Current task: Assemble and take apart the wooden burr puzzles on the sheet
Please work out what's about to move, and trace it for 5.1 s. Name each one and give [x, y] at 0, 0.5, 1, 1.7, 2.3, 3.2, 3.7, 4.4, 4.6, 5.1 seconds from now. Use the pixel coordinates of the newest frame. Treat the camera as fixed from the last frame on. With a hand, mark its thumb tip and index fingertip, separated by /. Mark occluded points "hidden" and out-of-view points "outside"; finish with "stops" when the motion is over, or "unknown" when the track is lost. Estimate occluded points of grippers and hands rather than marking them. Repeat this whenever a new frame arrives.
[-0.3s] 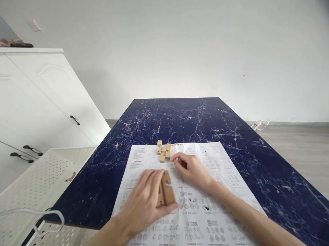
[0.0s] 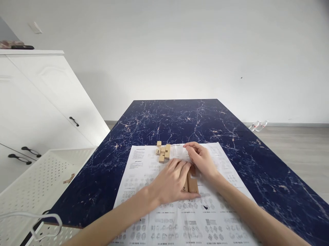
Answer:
brown flat-slat wooden burr puzzle: [191, 180] [172, 158] [165, 158] [166, 156] [172, 158] [177, 155] [166, 145] [169, 146] [171, 147] [173, 149]
left hand: [207, 202]/[195, 169] [183, 170]/[176, 151] [166, 174]/[166, 147] [166, 165]/[160, 155] [176, 167]/[171, 161] [178, 170]/[176, 172] [162, 144]/[166, 143] [165, 155]/[167, 139] [167, 157]/[171, 141] [170, 162]/[178, 147]
right hand: [186, 147]/[184, 148] [182, 151]/[180, 153] [173, 166]/[172, 157] [179, 159]/[176, 156] [181, 147]/[184, 148] [183, 144]/[182, 148] [181, 147]/[177, 151] [176, 152]/[176, 162] [176, 152]/[174, 160] [174, 153]/[174, 159]

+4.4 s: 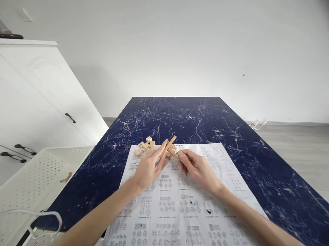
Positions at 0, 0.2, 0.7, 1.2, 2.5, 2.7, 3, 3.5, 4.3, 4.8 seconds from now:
left hand: [167, 156]/[169, 140] [169, 159]/[174, 142] [172, 164]/[181, 149] [173, 164]/[182, 149] [168, 150]/[171, 155] [169, 151]/[170, 155] [168, 150]/[169, 158] [169, 150]/[168, 157] [169, 148]/[163, 155] [167, 148]/[163, 155]
right hand: [179, 154]/[179, 164] [179, 154]/[176, 162] [177, 155]/[176, 160] [178, 153]/[176, 156] [181, 152]/[179, 154] [180, 156]/[177, 155] [177, 160]/[177, 161] [176, 160]/[178, 165] stops

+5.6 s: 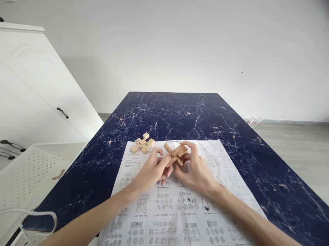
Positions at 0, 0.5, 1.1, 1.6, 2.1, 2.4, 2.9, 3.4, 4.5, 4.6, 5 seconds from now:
brown flat-slat wooden burr puzzle: [175, 154] [174, 160] [177, 167] [174, 168] [175, 157] [174, 161] [193, 135] [205, 134] stops
pale notched-block wooden burr puzzle: [143, 143] [143, 143] [143, 143] [143, 143] [143, 143] [143, 143] [143, 143] [143, 143] [153, 144] [154, 146] [166, 162]
left hand: [173, 152]/[164, 158] [166, 151]/[163, 155] [171, 151]/[169, 156] [171, 153]/[165, 162] [173, 158]/[172, 140] [178, 167]/[173, 147] [171, 154]/[168, 141] [168, 152]/[167, 147] [158, 149]/[154, 139] [161, 151]/[156, 139] [174, 174]/[170, 149]
right hand: [177, 164]/[179, 147] [180, 148]/[181, 160] [180, 152]/[181, 161] [176, 156]/[175, 162] [177, 151]/[178, 159] [176, 153]/[177, 160] [194, 138]/[194, 140] [188, 143]/[186, 144] [177, 156]/[177, 153] [176, 159]/[175, 156] [173, 164]/[169, 160]

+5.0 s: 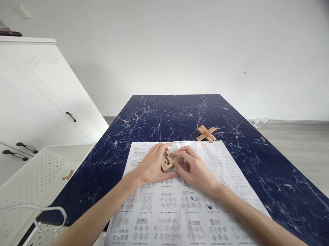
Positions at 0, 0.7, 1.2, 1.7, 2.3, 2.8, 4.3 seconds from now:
pale notched-block wooden burr puzzle: [169, 161] [168, 154] [175, 153] [175, 149] [174, 147] [173, 152] [175, 149]
left hand: [178, 174]/[173, 149] [175, 167]/[166, 148] [174, 165]/[169, 151] [160, 140]/[160, 142] [168, 149]/[169, 150] [173, 160]/[172, 149] [177, 158]/[182, 149]
right hand: [177, 163]/[172, 159] [181, 149]/[179, 153] [188, 142]/[189, 159] [190, 139]/[188, 155] [186, 144]/[179, 152] [182, 152]/[173, 152] [182, 154]/[182, 148]

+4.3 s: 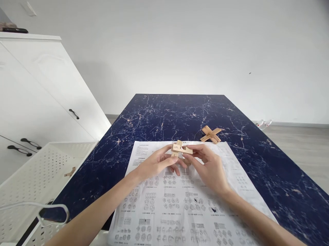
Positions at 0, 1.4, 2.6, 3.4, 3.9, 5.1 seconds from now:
pale notched-block wooden burr puzzle: [179, 149] [175, 151] [176, 151] [176, 150] [173, 146] [177, 151]
left hand: [181, 157]/[186, 149] [181, 160]/[183, 146] [181, 161]/[181, 146] [180, 159]/[182, 147] [175, 150]/[178, 146] [181, 163]/[177, 143]
right hand: [186, 154]/[186, 148] [186, 157]/[183, 153] [186, 155]/[184, 155] [184, 154]/[183, 154] [183, 154]/[183, 149] [184, 157]/[187, 151]

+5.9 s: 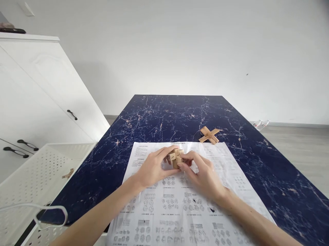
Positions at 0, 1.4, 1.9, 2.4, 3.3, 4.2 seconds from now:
pale notched-block wooden burr puzzle: [176, 159] [220, 152] stops
left hand: [183, 170]/[180, 148] [170, 158]/[170, 153] [142, 182]/[144, 177] [140, 179]/[140, 176] stops
right hand: [182, 161]/[181, 160] [211, 163]/[204, 171] [193, 189]/[190, 194] [194, 188]/[190, 193] [193, 188]/[189, 195] [208, 135]/[214, 138]

